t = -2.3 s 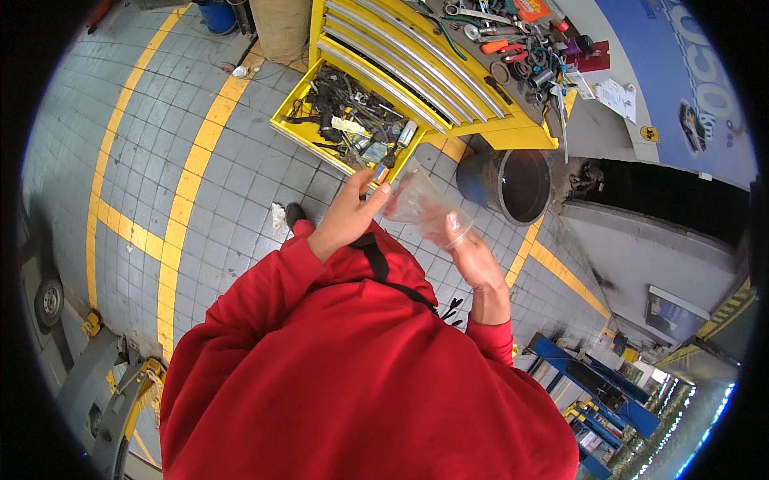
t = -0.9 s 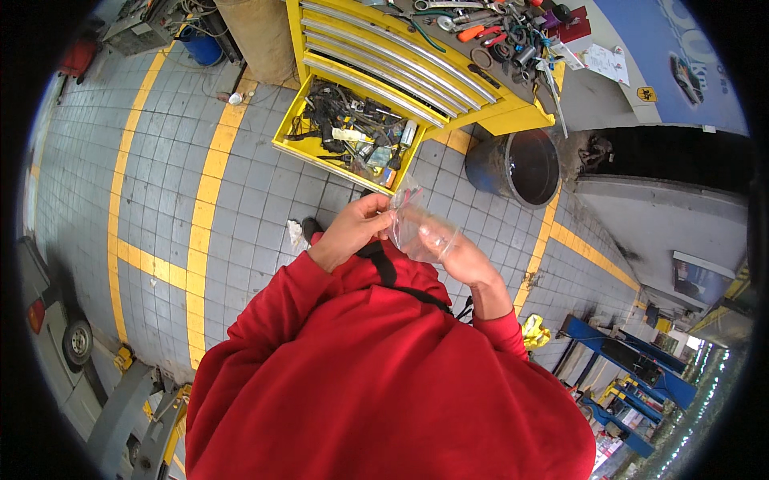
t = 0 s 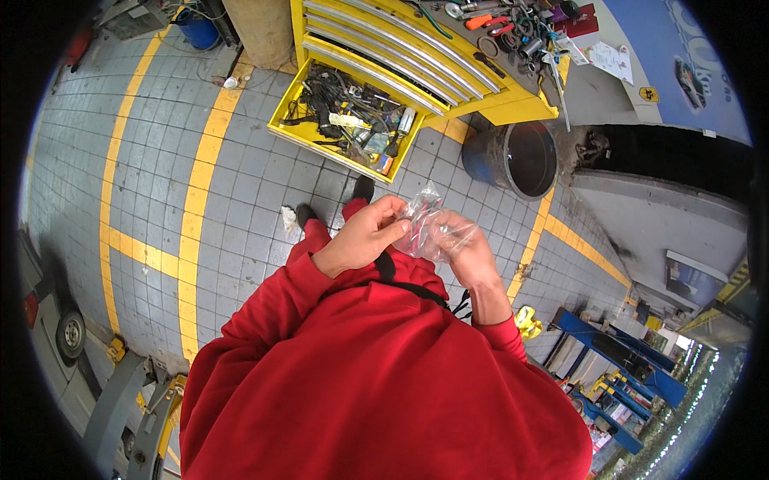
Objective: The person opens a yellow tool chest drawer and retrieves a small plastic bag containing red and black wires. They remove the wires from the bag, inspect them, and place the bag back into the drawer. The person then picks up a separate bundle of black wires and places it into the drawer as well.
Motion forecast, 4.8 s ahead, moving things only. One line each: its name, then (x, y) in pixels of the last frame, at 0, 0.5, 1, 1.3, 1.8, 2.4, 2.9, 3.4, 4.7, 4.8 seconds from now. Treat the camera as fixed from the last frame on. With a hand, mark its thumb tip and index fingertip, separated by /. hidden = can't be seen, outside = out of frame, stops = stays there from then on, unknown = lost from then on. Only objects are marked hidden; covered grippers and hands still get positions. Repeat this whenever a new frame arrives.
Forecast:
small clear zip bag: (430, 226) (434, 223) (431, 215) (428, 208) (431, 202) stops
red and black wire lead: (418, 222) (425, 221) (433, 218) (439, 213) (442, 207) stops
left hand: (409, 226)/(412, 214) (412, 227)/(416, 210) (394, 209)/(401, 200) (382, 195)/(391, 187) (375, 185)/(388, 174) (371, 185)/(387, 174) (372, 187)/(386, 176) (372, 186)/(387, 173) (384, 185)/(401, 190) (377, 175)/(403, 183)
right hand: (435, 230)/(424, 221) (427, 232)/(433, 210) (436, 226)/(428, 208) (443, 223)/(433, 202) (461, 214)/(443, 192) (464, 219)/(447, 195) (465, 225)/(447, 196) (457, 225)/(443, 202) (451, 224)/(442, 206) (451, 221)/(443, 201)

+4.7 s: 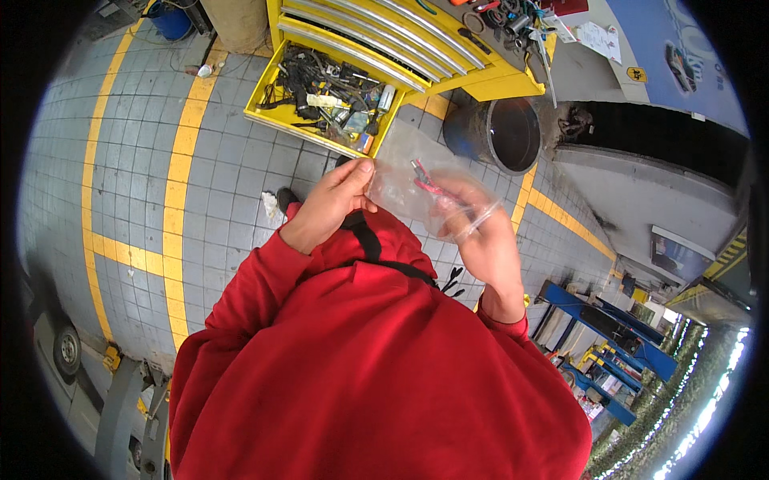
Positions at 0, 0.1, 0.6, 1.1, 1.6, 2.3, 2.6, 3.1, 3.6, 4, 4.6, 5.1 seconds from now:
small clear zip bag: (423, 182) (424, 182) (412, 201) (404, 200) (370, 165) (341, 156) (342, 161) (347, 195) (343, 201) (322, 135) (309, 115) (292, 109)
red and black wire lead: (435, 191) (434, 189) (418, 202) (415, 202) (454, 186) (463, 186) (458, 187) (420, 205) (411, 211) (395, 175) (332, 127) (312, 119)
left hand: (369, 167)/(387, 171) (361, 157)/(388, 163) (380, 175)/(397, 171) (376, 174)/(388, 177) (334, 142)/(350, 137) (315, 142)/(326, 128) (315, 145)/(323, 130) (313, 168)/(328, 165) (320, 171)/(329, 171) (301, 126)/(304, 122) (291, 117)/(298, 110) (268, 96)/(270, 85)
right hand: (442, 205)/(431, 187) (441, 203)/(432, 182) (429, 219)/(419, 198) (423, 218)/(415, 196) (459, 197)/(451, 183) (464, 197)/(461, 179) (459, 199)/(455, 182) (421, 216)/(425, 207) (408, 218)/(413, 211) (391, 181)/(400, 179) (323, 126)/(326, 126) (311, 119)/(315, 112)

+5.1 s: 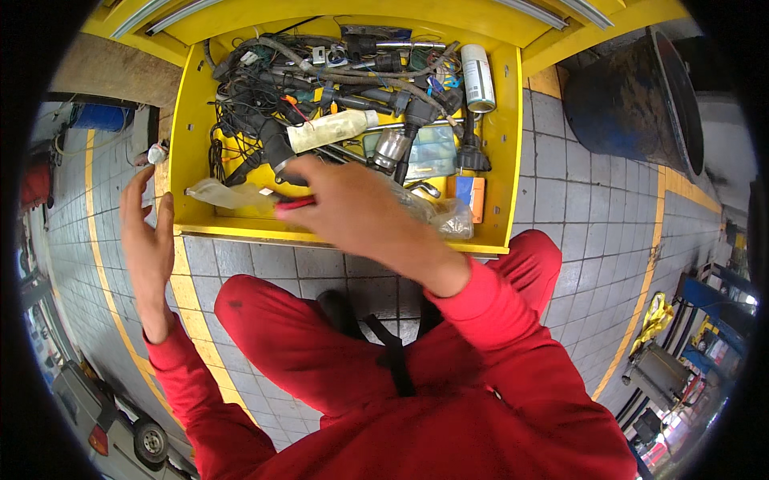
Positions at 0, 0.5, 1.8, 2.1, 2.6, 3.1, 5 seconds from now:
red and black wire lead: (296, 203) (411, 191) (471, 135) (476, 133) (485, 123) (461, 135) (496, 107)
large clear bag of cables: (435, 214) (400, 202) (404, 165) (407, 160) (412, 157) (403, 173) (409, 156)
left hand: (164, 194)/(153, 167) (358, 204)/(356, 177) (371, 159)/(371, 129) (371, 161)/(374, 127) (352, 150)/(374, 129) (373, 158)/(382, 134) (345, 127)/(370, 117)
right hand: (290, 208)/(299, 177) (414, 202)/(424, 188) (442, 158)/(424, 143) (441, 155)/(428, 142) (451, 142)/(438, 134) (428, 157)/(425, 157) (496, 83)/(446, 100)

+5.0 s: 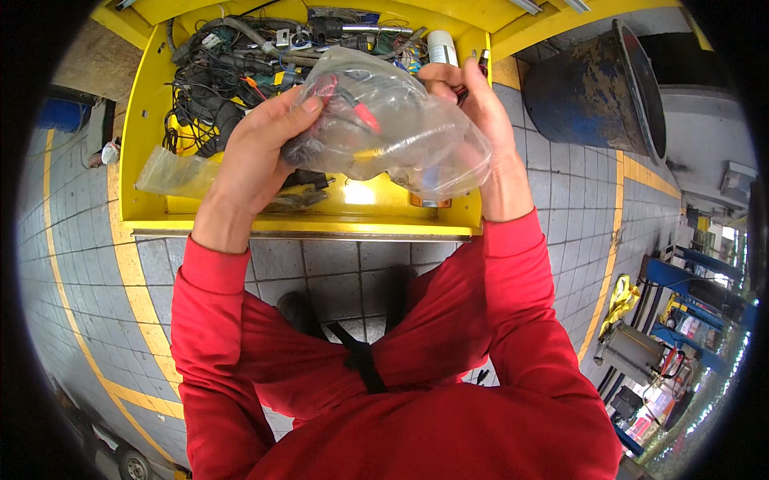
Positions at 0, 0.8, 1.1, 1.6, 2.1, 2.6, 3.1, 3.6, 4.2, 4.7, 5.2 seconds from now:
left hand: (312, 96)/(339, 89) (308, 96)/(335, 83) (311, 96)/(336, 84) (314, 105)/(335, 87) (310, 107)/(334, 85) (305, 112)/(325, 88) (305, 113)/(326, 88) (305, 117)/(329, 89) (303, 117)/(326, 89) (308, 120)/(338, 91) (310, 124)/(340, 89)
right hand: (472, 58)/(419, 74) (482, 58)/(425, 69) (480, 60)/(426, 70) (483, 59)/(433, 70) stops

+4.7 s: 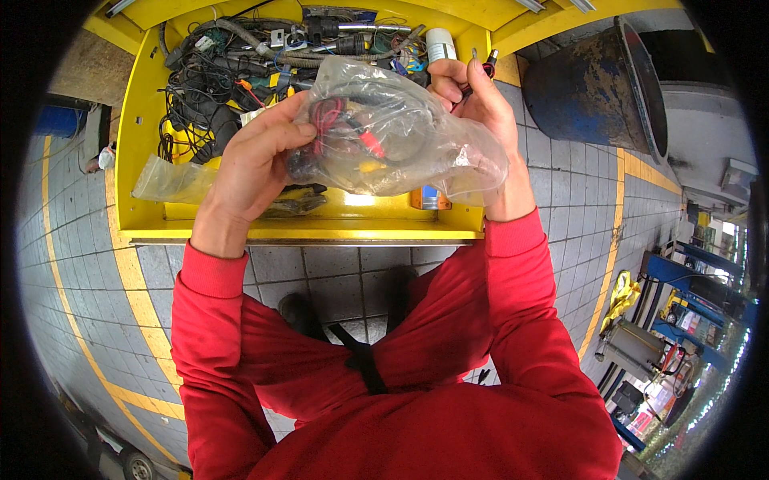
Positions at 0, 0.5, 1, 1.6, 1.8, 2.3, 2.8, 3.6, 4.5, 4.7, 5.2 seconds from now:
red and black wire lead: (478, 78) (478, 78) (477, 79) (478, 79) (478, 80) (481, 74) (482, 76) (480, 77) (445, 92) (436, 95) (356, 149)
large clear bag of cables: (392, 131) (392, 132) (391, 133) (393, 135) (394, 135) (330, 87) (382, 193) (406, 201) (378, 200) stops
left hand: (304, 126)/(334, 94) (306, 130)/(337, 92) (305, 131)/(331, 96) (306, 132)/(333, 97) (304, 130)/(331, 97) (234, 95)/(258, 63) (325, 198)/(324, 172) (401, 221)/(379, 207) (308, 128)/(306, 120) (225, 91)/(226, 87) (263, 109)/(263, 89)
right hand: (478, 62)/(438, 71) (478, 60)/(433, 69) (477, 60)/(433, 68) (478, 61)/(434, 68) (476, 62)/(434, 68) (484, 54)/(456, 55) (484, 55)/(455, 58) (497, 63)/(456, 61) (442, 78)/(425, 75) (433, 79)/(413, 76) (366, 163)/(365, 153)

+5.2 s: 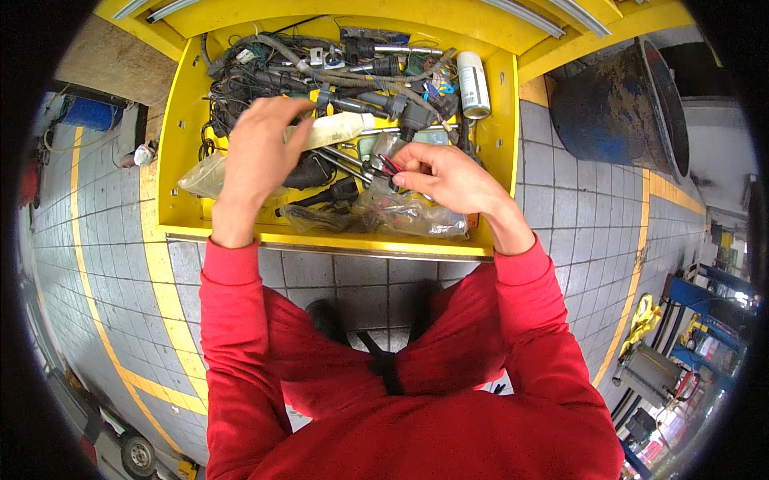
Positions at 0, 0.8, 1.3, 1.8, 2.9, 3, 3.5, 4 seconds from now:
red and black wire lead: (390, 167) (390, 193) (388, 192) (388, 190) (451, 133) (467, 132) (500, 129) (494, 128)
off-white plastic bottle: (333, 128) (321, 194) (360, 196) stops
black cable bundle with yellow plugs: hidden (344, 135) (337, 120) (331, 76) (368, 106) (402, 112) (463, 125) (451, 120)
left hand: (305, 125)/(305, 106) (257, 187)/(273, 177) (344, 138)/(306, 132) (298, 83)/(292, 87) (311, 138)/(307, 97) (342, 145)/(349, 111) (368, 167)/(379, 111) (359, 168)/(360, 122)
right hand: (399, 180)/(398, 171) (403, 205)/(397, 191) (399, 206)/(395, 195) (401, 205)/(395, 193) (425, 146)/(413, 137) (447, 132)/(423, 126) (462, 128)/(456, 110) (454, 130)/(446, 84)

